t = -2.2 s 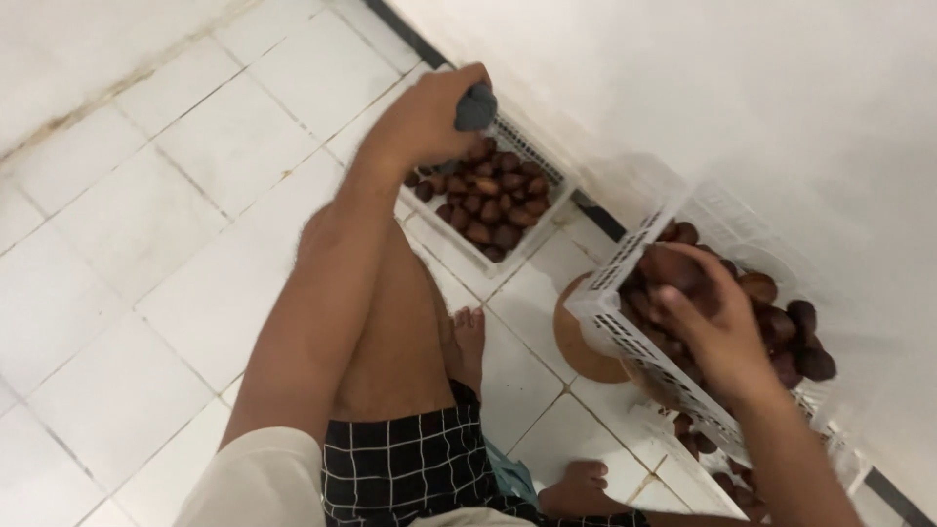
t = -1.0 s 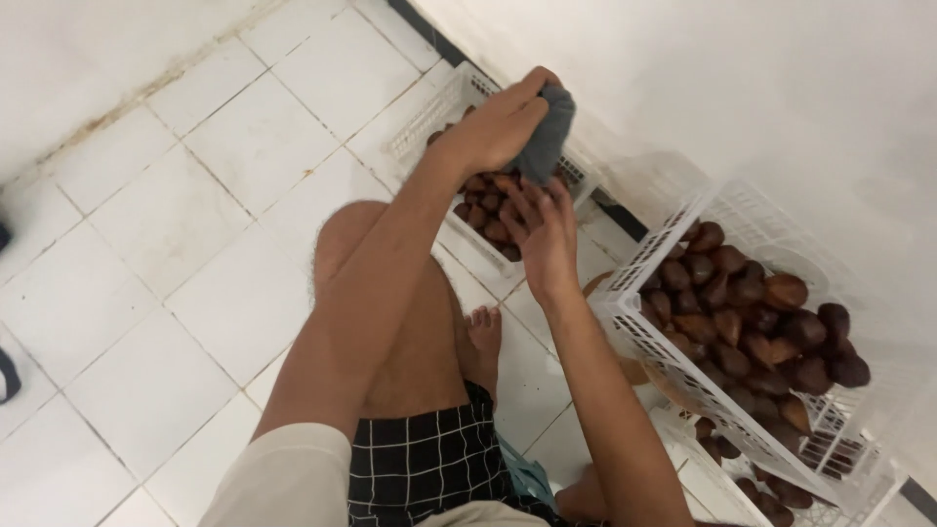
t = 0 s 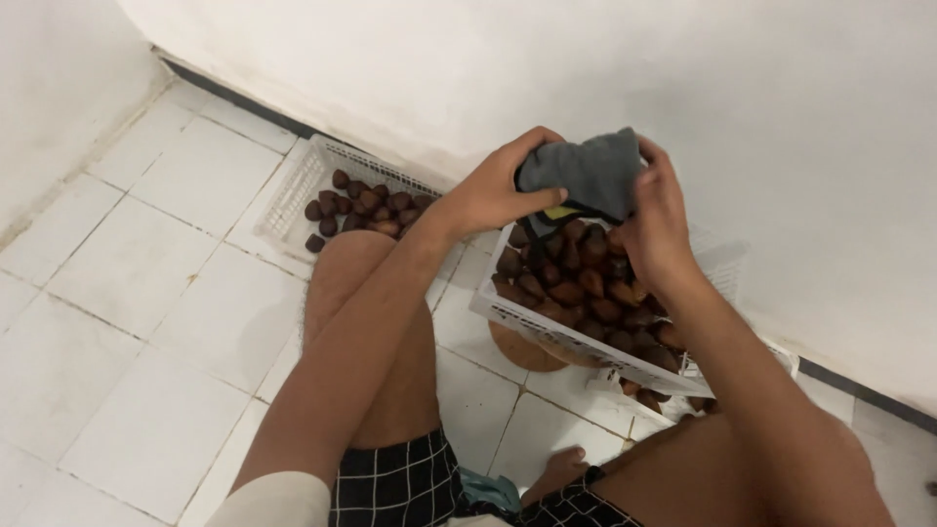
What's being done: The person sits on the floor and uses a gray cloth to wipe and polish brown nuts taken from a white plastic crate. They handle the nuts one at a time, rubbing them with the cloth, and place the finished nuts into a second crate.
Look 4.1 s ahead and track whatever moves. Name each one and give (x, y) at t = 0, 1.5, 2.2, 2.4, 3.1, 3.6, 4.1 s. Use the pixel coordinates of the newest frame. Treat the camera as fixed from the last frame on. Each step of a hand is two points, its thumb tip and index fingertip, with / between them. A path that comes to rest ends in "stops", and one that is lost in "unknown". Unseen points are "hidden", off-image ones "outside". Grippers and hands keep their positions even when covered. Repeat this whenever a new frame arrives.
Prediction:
gray cloth with black trim: (583, 176) (657, 228) (638, 218) (650, 214) (660, 223) (664, 247) (666, 241)
left hand: (567, 194)/(578, 155) (657, 249)/(646, 184) (668, 218)/(640, 202) (663, 215)/(641, 189) (659, 236)/(648, 188) (637, 216)/(650, 218) (647, 230)/(636, 218)
right hand: (651, 163)/(629, 135) (690, 228)/(734, 190) (683, 215)/(694, 210) (723, 218)/(723, 204) (678, 213)/(680, 189) (696, 246)/(703, 247) (703, 252)/(695, 279)

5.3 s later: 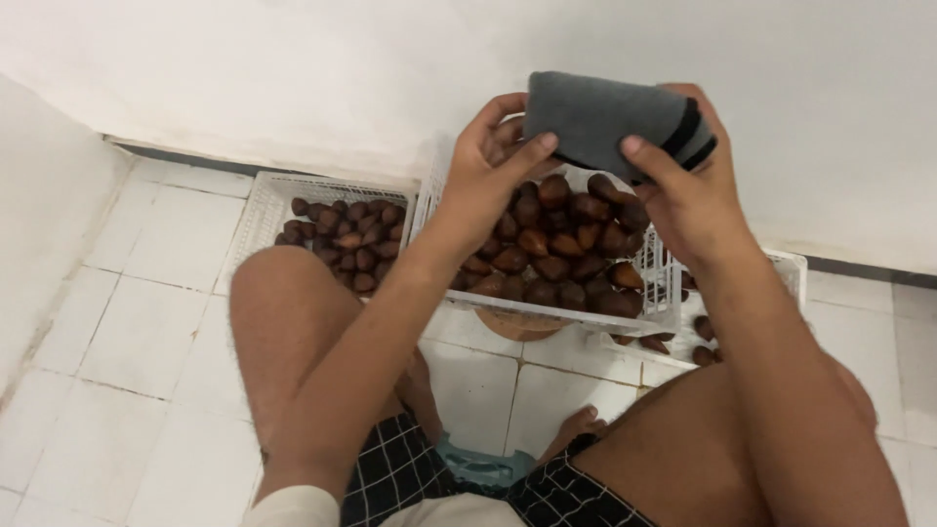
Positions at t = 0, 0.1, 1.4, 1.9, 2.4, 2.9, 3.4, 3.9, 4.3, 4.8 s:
gray cloth with black trim: (612, 124) (623, 116) (674, 148) (692, 131) (771, 146) (744, 143) (638, 165) (610, 184) (612, 189) (574, 230)
brown nut (salak fruit): hidden hidden hidden hidden hidden (554, 275) (573, 211) (539, 213) (536, 213) (523, 230)
left hand: (553, 137)/(544, 104) (561, 132)/(553, 99) (639, 171)/(639, 138) (683, 170)/(657, 151) (546, 294)/(579, 268) (562, 308)/(567, 282) (577, 229)/(568, 199) (547, 231)/(536, 182) (546, 231)/(533, 183) (542, 240)/(549, 198)
right hand: (627, 145)/(650, 105) (642, 141)/(666, 79) (796, 139)/(705, 103) (713, 138)/(723, 95) (785, 123)/(794, 94) (764, 112)/(810, 98) (627, 180)/(632, 127) (601, 178)/(594, 147) (592, 191)/(588, 157) (552, 231)/(539, 223)

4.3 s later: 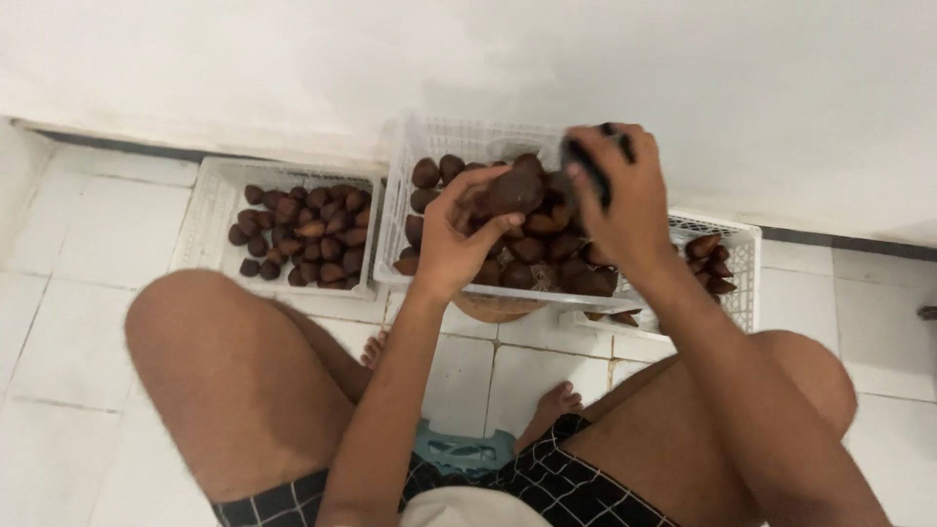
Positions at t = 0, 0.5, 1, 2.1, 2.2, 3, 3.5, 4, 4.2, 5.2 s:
gray cloth with black trim: (589, 167) (553, 211) (565, 165) (595, 202) (604, 210) (590, 226) (610, 173) (564, 209) (592, 185) (598, 167)
brown nut (salak fruit): (512, 195) (500, 213) (522, 217) (546, 222) (548, 229) (529, 217) (531, 214) (519, 229) (539, 224) (526, 211)
left hand: (524, 213)/(508, 163) (519, 222)/(526, 178) (525, 233)/(525, 187) (546, 240)/(544, 187) (551, 249)/(551, 194) (543, 234)/(526, 201) (541, 225)/(518, 206) (522, 240)/(526, 211) (521, 235)/(531, 202) (502, 209)/(529, 204)
right hand: (568, 170)/(564, 134) (531, 213)/(518, 206) (552, 169)/(549, 135) (585, 204)/(578, 163) (593, 213)/(583, 171) (567, 234)/(558, 225) (585, 194)/(577, 164) (551, 221)/(535, 194) (576, 198)/(564, 172) (564, 200)/(554, 174)

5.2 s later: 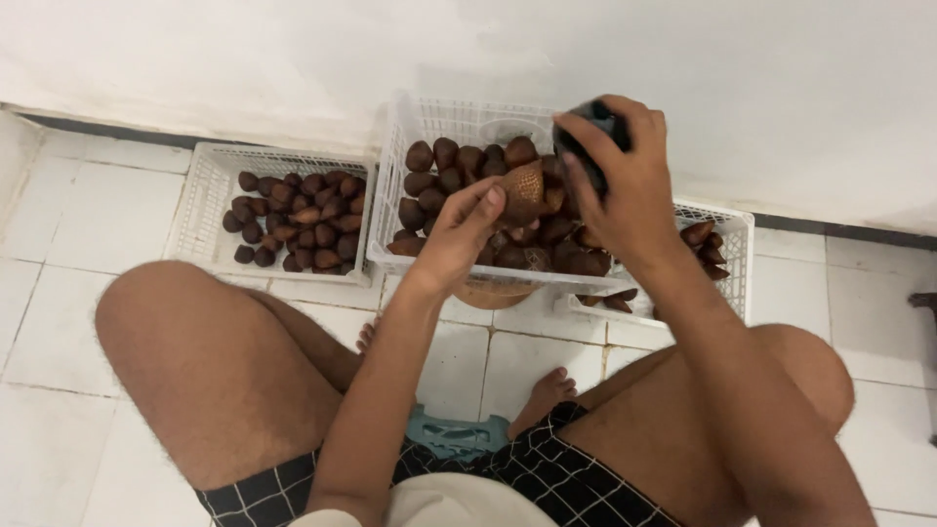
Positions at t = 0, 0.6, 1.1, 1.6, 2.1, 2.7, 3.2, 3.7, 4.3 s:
gray cloth with black trim: (589, 142) (557, 189) (529, 220) (503, 183) (482, 185) (513, 189) (515, 176) (516, 153) (487, 178)
brown nut (salak fruit): (520, 192) (513, 217) (535, 165) (546, 175) (532, 168) (548, 181) (555, 174) (557, 155) (545, 160)
left hand: (495, 189)/(522, 185) (510, 194)/(519, 210) (538, 208)/(529, 165) (534, 207)/(486, 134) (476, 183)/(465, 138) (515, 185)/(493, 146) (512, 172)/(501, 135) (513, 150)/(499, 119) (490, 163)/(482, 144)
right hand: (556, 176)/(546, 149) (519, 239)/(516, 178) (560, 183)/(535, 139) (526, 197)/(541, 144) (525, 198)/(547, 150) (534, 205)/(536, 153) (534, 198)/(546, 144) (541, 183)/(552, 130) (543, 187)/(553, 133)

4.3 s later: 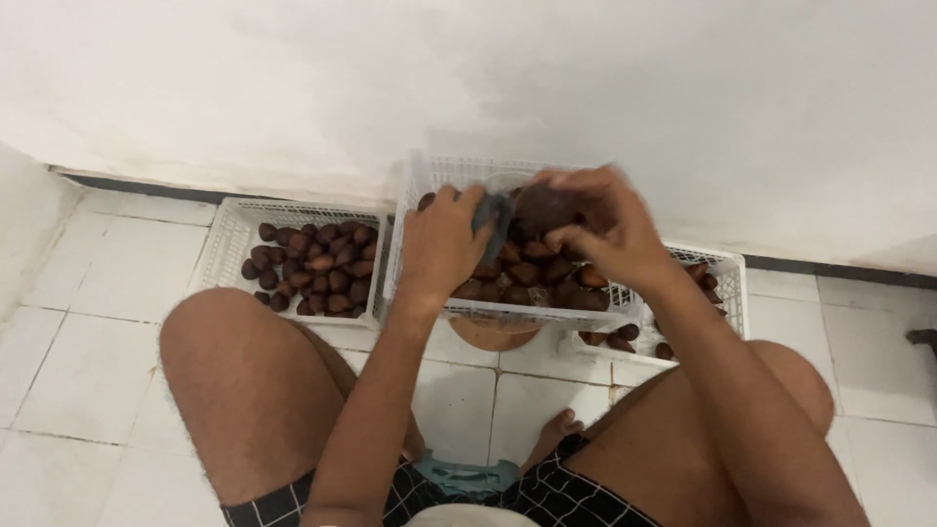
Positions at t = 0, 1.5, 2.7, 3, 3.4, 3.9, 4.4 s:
gray cloth with black trim: (492, 224) (485, 224) (471, 216) (476, 225) stops
brown nut (salak fruit): (543, 206) (526, 209) (524, 200) (519, 205) stops
left hand: (495, 211)/(487, 195) (463, 199)/(461, 190) (490, 229)/(466, 186) (513, 257)/(470, 180) (501, 243)/(475, 210) (487, 240)/(468, 191) (489, 237)/(469, 198)
right hand: (542, 230)/(549, 184) (516, 239)/(530, 187) (519, 225)/(517, 177) (510, 234)/(513, 171) (504, 238)/(523, 188) (503, 234)/(515, 185) (502, 240)/(526, 180)

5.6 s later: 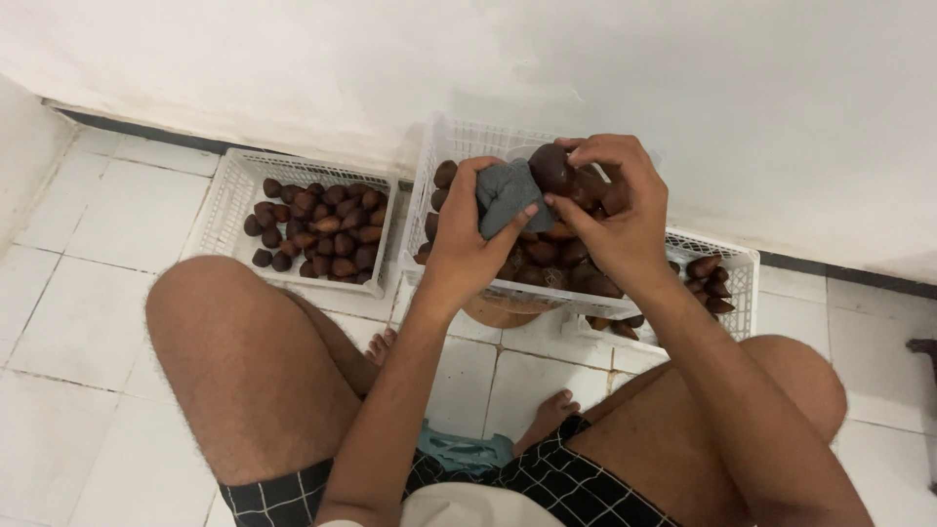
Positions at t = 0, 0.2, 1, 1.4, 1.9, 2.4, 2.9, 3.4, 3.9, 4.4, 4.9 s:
gray cloth with black trim: (511, 198) (502, 196) (486, 188) (522, 209) (519, 203) (516, 199) (527, 204) (503, 191) (521, 199) (398, 154) (228, 207)
brown nut (salak fruit): (550, 167) (545, 171) (532, 178) (563, 165) (560, 165) (551, 160) (571, 167) (540, 167) (554, 166) (501, 213) (396, 349)
left hand: (530, 204)/(507, 169) (524, 200)/(500, 165) (508, 188)/(486, 154) (539, 221)/(523, 171) (539, 210)/(518, 164) (535, 202)/(511, 161) (545, 213)/(528, 164) (528, 195)/(499, 154) (522, 214)/(537, 168) (367, 165)/(386, 132) (241, 228)/(230, 208)
right hand: (547, 190)/(571, 158) (553, 187)/(555, 170) (542, 204)/(550, 185) (542, 199)/(577, 142) (547, 194)/(582, 155) (555, 181)/(578, 161) (550, 189)/(566, 136) (549, 196)/(546, 147) (555, 200)/(558, 143) (511, 238)/(508, 190) (390, 349)/(391, 339)

